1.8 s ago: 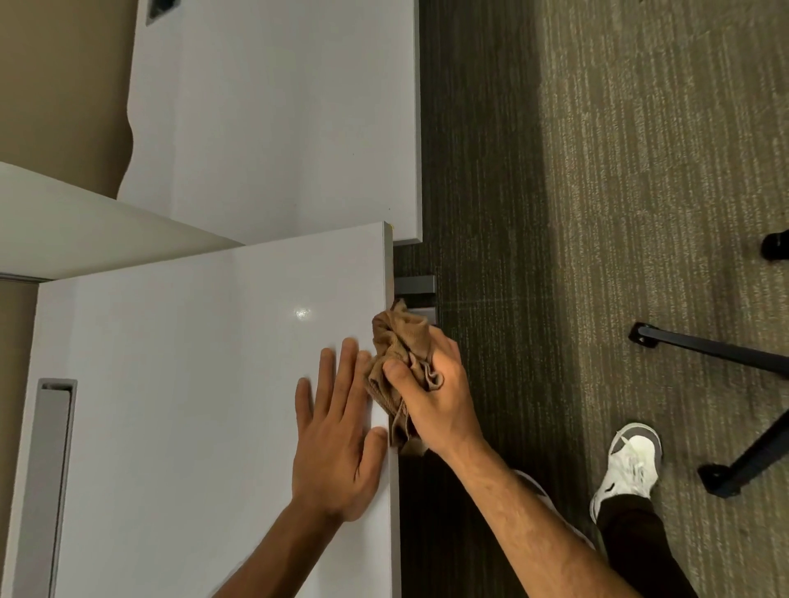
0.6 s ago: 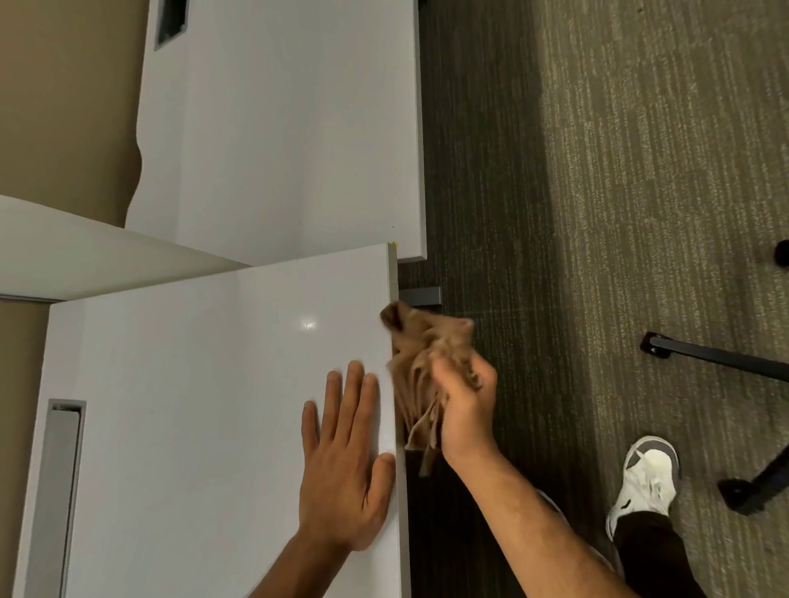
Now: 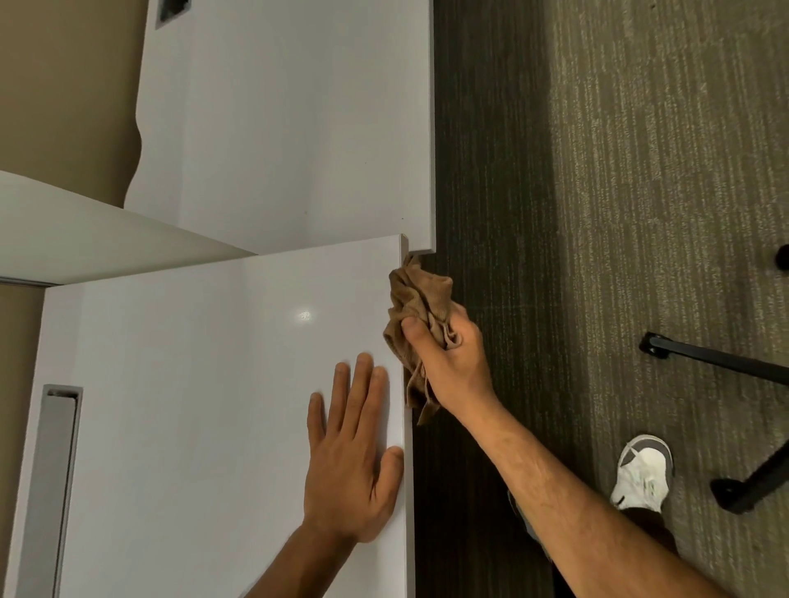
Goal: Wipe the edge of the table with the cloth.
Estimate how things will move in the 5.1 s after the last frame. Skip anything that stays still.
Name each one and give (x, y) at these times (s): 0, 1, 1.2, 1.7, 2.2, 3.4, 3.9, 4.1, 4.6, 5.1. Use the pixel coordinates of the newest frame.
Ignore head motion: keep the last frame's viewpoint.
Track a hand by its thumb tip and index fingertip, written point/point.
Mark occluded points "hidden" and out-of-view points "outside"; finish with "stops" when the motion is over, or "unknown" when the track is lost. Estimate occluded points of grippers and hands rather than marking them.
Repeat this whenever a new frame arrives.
brown cloth: (419, 323) (415, 328) (419, 389) (419, 458) (415, 280) (467, 399) (373, 260) (354, 238) (361, 151) (296, 210)
left hand: (395, 435)/(374, 366) (394, 429)/(373, 366) (393, 430)/(374, 368) (389, 431)/(374, 368) (390, 431)/(372, 367) (395, 433)/(378, 369) (390, 430)/(378, 366) (351, 384)/(341, 340) (319, 268)/(261, 272) (327, 274)/(267, 274)
right hand: (407, 325)/(407, 306) (400, 326)/(395, 309) (404, 415)/(399, 382) (402, 468)/(408, 412) (405, 274)/(398, 262) (465, 385)/(449, 356) (359, 244)/(350, 226) (345, 216)/(323, 207) (347, 121)/(328, 131) (281, 199)/(271, 210)

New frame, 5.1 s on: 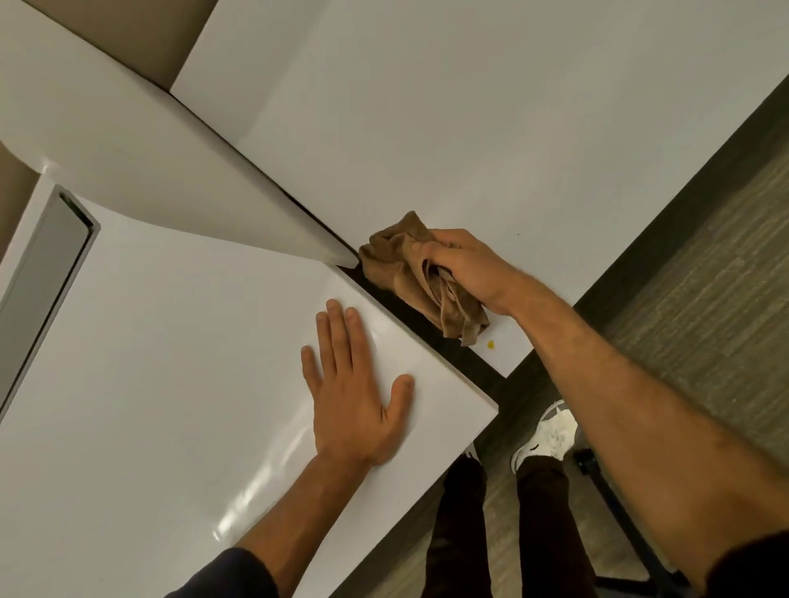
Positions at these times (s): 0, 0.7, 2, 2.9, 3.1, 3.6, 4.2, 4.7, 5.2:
brown cloth: (419, 274) (412, 309) (416, 316) (414, 294) (411, 315) (549, 438) (366, 287) (448, 362) (487, 450)
right hand: (413, 244)/(396, 257) (398, 296)/(381, 293) (398, 316)/(388, 301) (399, 289)/(388, 289) (397, 324)/(389, 314) (534, 450)/(531, 440) (351, 284)/(346, 290) (435, 379)/(433, 351) (465, 451)/(498, 415)

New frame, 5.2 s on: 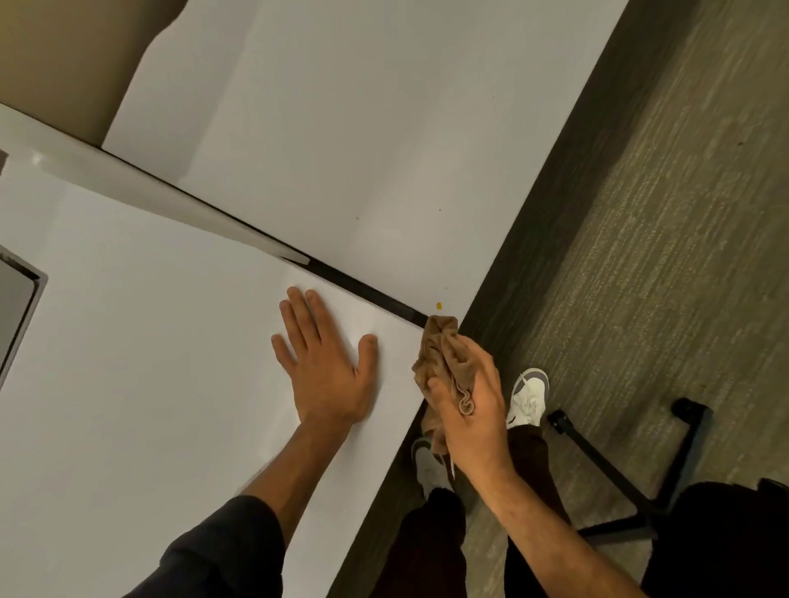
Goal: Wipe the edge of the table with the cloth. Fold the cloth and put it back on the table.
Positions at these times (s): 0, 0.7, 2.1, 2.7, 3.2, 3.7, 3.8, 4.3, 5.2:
brown cloth: (444, 370) (395, 490) outside hidden hidden outside outside outside outside
left hand: (366, 330)/(307, 294) (370, 450)/(351, 382) outside unknown
right hand: (428, 379)/(445, 336) (377, 491)/(395, 459) outside unknown

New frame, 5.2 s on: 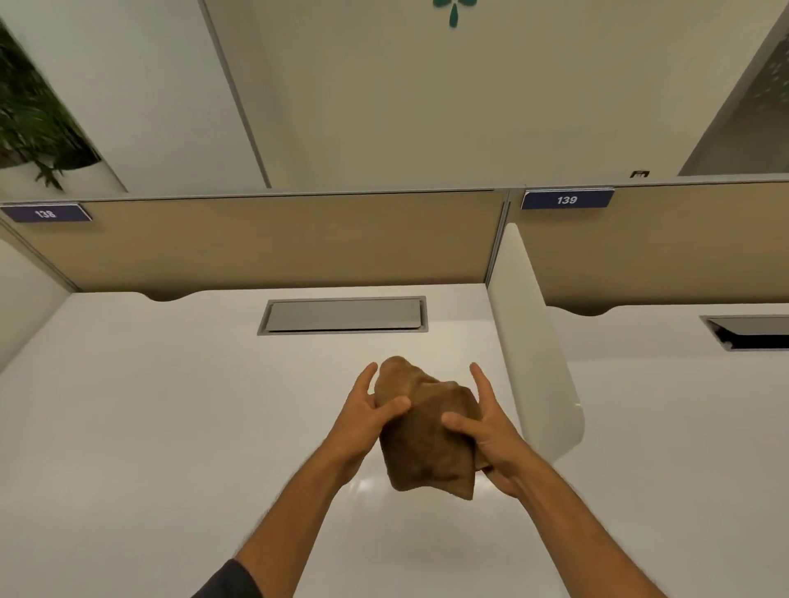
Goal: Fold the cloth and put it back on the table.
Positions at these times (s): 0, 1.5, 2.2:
brown cloth: (428, 428) (465, 406) (466, 384)
left hand: (414, 394)/(387, 360) (450, 402)/(437, 386) (457, 391)/(450, 360)
right hand: (437, 412)/(459, 369) (484, 390)/(489, 377) (470, 390)/(476, 369)

